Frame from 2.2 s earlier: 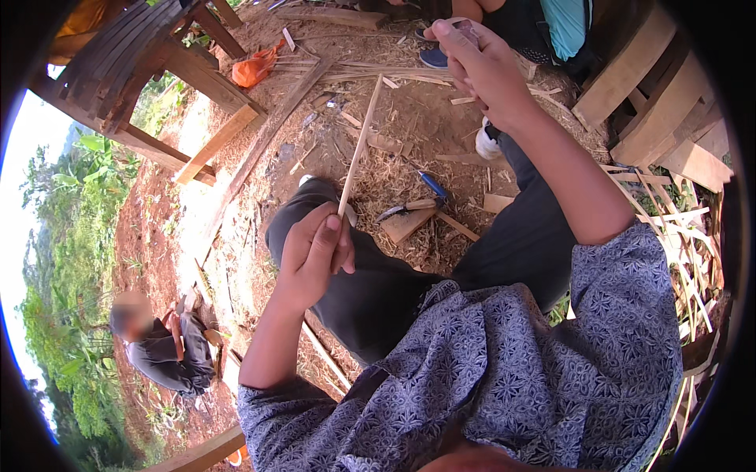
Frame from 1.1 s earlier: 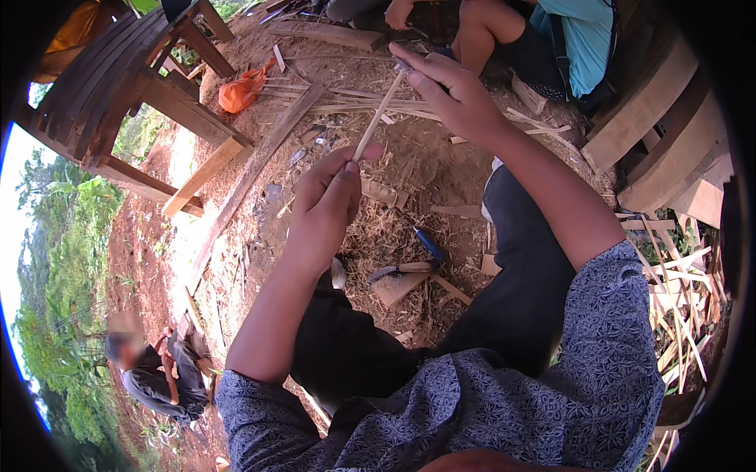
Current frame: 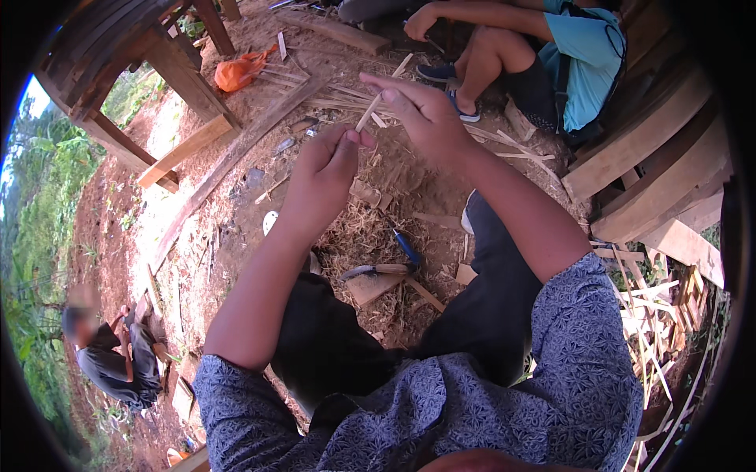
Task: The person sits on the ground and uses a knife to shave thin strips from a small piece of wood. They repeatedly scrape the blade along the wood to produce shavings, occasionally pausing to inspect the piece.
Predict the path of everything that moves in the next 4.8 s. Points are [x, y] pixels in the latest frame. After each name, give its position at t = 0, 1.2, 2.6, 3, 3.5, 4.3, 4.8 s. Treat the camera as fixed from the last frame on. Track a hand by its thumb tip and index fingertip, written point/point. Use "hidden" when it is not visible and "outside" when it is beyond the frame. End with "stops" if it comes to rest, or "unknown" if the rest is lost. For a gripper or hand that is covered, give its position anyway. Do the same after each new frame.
left hand: [356, 135]/[373, 147] [357, 127]/[363, 128] [349, 129]/[367, 139] [358, 129]/[374, 142] [355, 130]/[373, 148] stops
right hand: [386, 95]/[369, 79] [396, 73]/[381, 60] [375, 95]/[357, 84] [403, 61]/[388, 52] [399, 67]/[382, 59] [402, 60]/[382, 52] [380, 88]/[360, 80]

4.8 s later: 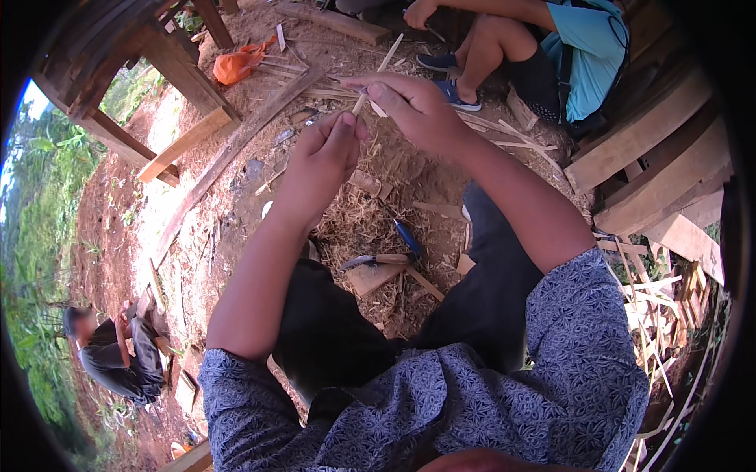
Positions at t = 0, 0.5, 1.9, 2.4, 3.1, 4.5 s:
thin pale wooden stick: [380, 72] [387, 78] [383, 90] [380, 85] [381, 81] [381, 74]
left hand: [354, 110]/[369, 134] [361, 113]/[377, 137] [360, 122]/[368, 138] [362, 121]/[366, 136] [363, 121]/[366, 132] [361, 118]/[353, 122]
right hand: [380, 75]/[360, 68] [424, 35]/[402, 24] [404, 70]/[396, 39] [409, 57]/[397, 37] [398, 66]/[384, 46] [384, 74]/[368, 54]

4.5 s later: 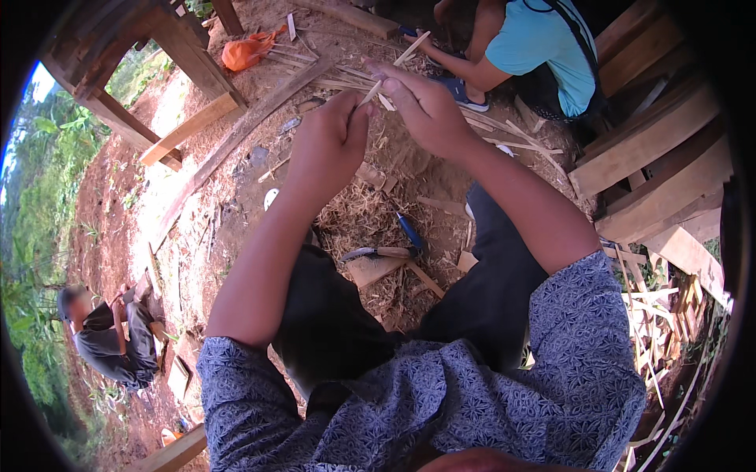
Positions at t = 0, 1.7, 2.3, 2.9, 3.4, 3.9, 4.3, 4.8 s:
thin pale wooden stick: [395, 65] [389, 69] [388, 70] [396, 66] [397, 64] [386, 82] [409, 76] [414, 68]
small grey scraping blade: hidden [420, 20] [418, 25] [416, 29] [414, 31] [403, 26] [428, 19] [422, 20]
left hand: [372, 107]/[364, 111] [374, 96]/[369, 91] [372, 97]/[365, 96] [368, 97]/[362, 102] [368, 94]/[364, 101] [322, 71]/[395, 104] [316, 71]/[407, 110] [388, 104]/[400, 128]
right hand: [397, 65]/[382, 45] [421, 38]/[407, 27] [422, 41]/[408, 23] [414, 47]/[400, 34] [407, 52]/[394, 41] [415, 34]/[398, 22] [441, 29]/[421, 15] [433, 30]/[418, 20]

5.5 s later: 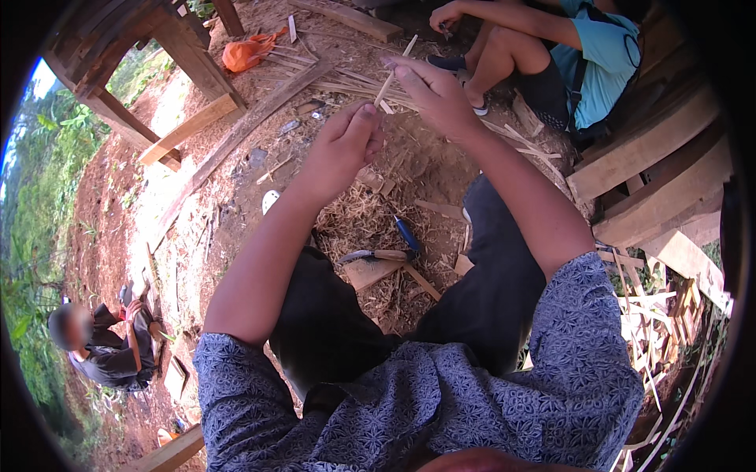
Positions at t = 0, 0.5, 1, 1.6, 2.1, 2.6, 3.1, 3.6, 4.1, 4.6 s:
small grey scraping blade: [391, 64] hidden hidden hidden hidden [357, 104] [364, 86] [379, 76] [399, 56] hidden
left hand: [374, 106]/[373, 133] [373, 110]/[369, 135] [369, 108]/[368, 131] [368, 108]/[368, 131] [367, 109]/[365, 127] stops
right hand: [402, 68]/[387, 54] [411, 62]/[395, 54] [402, 74]/[387, 55] [399, 65]/[381, 44] [392, 78]/[375, 63] [386, 87]/[366, 68] [383, 89]/[364, 72] [395, 90]/[377, 74] [395, 71]/[381, 63] [409, 60]/[395, 54]

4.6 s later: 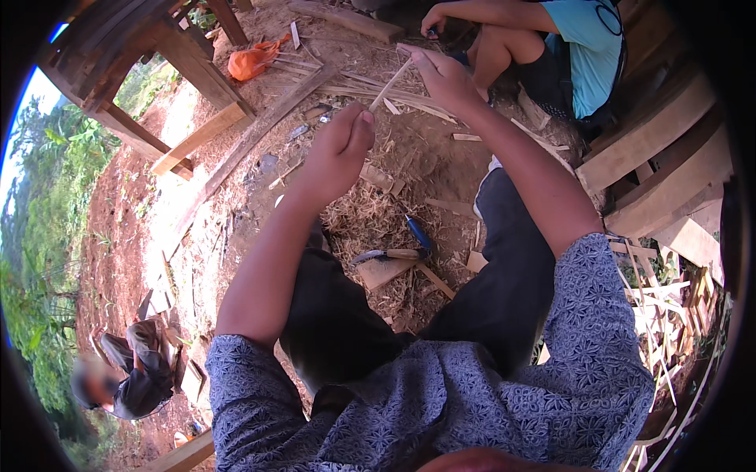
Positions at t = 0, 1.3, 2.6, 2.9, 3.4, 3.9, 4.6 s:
small grey scraping blade: hidden [366, 88] [424, 36] [412, 54] [395, 84] [382, 87] [380, 78]
left hand: [368, 119]/[365, 133] [357, 118]/[362, 131] [374, 117]/[379, 135] [373, 120]/[383, 139] [371, 125]/[378, 138] [370, 122]/[373, 136] [368, 117]/[371, 131]
right hand: [408, 62]/[395, 57] [384, 93]/[364, 73] [411, 61]/[396, 46] [412, 69]/[398, 55] [396, 93]/[382, 73] [385, 103]/[369, 93] [395, 79]/[379, 70]

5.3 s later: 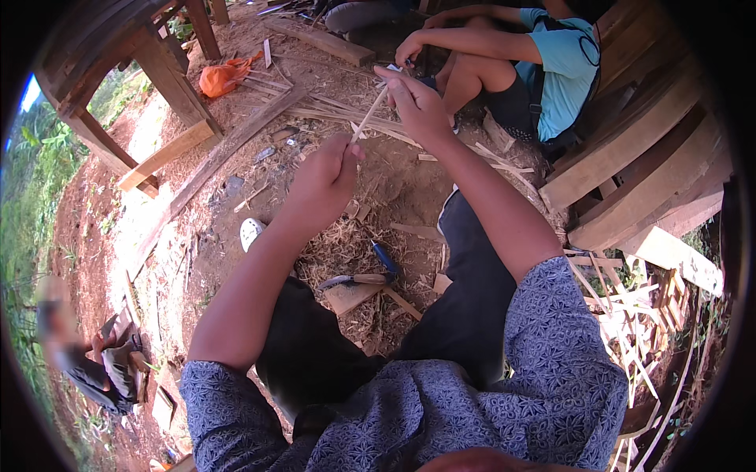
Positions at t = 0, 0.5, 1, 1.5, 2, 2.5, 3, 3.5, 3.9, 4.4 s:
thin pale wooden stick: [371, 111] [361, 106] [360, 101] [369, 104] [364, 115] stops
small grey scraping blade: [392, 70] [384, 66] [338, 116] [351, 111] [373, 88] hidden hidden hidden hidden hidden
left hand: [354, 145]/[353, 153] [339, 136]/[340, 155] [335, 135]/[338, 152] [339, 139]/[345, 161] [346, 148]/[349, 168] [350, 142]/[347, 154] [351, 143]/[343, 151] [357, 139]/[345, 143] [353, 144]/[341, 145] [350, 141]/[338, 144]
right hand: [390, 81]/[377, 71] [382, 80]/[371, 66] [362, 104]/[342, 94] [369, 108]/[350, 100] [376, 105]/[360, 101] [378, 95]/[362, 90] [389, 81]/[374, 76] [387, 84]/[374, 81] [377, 99]/[363, 100] [379, 91]/[365, 90]

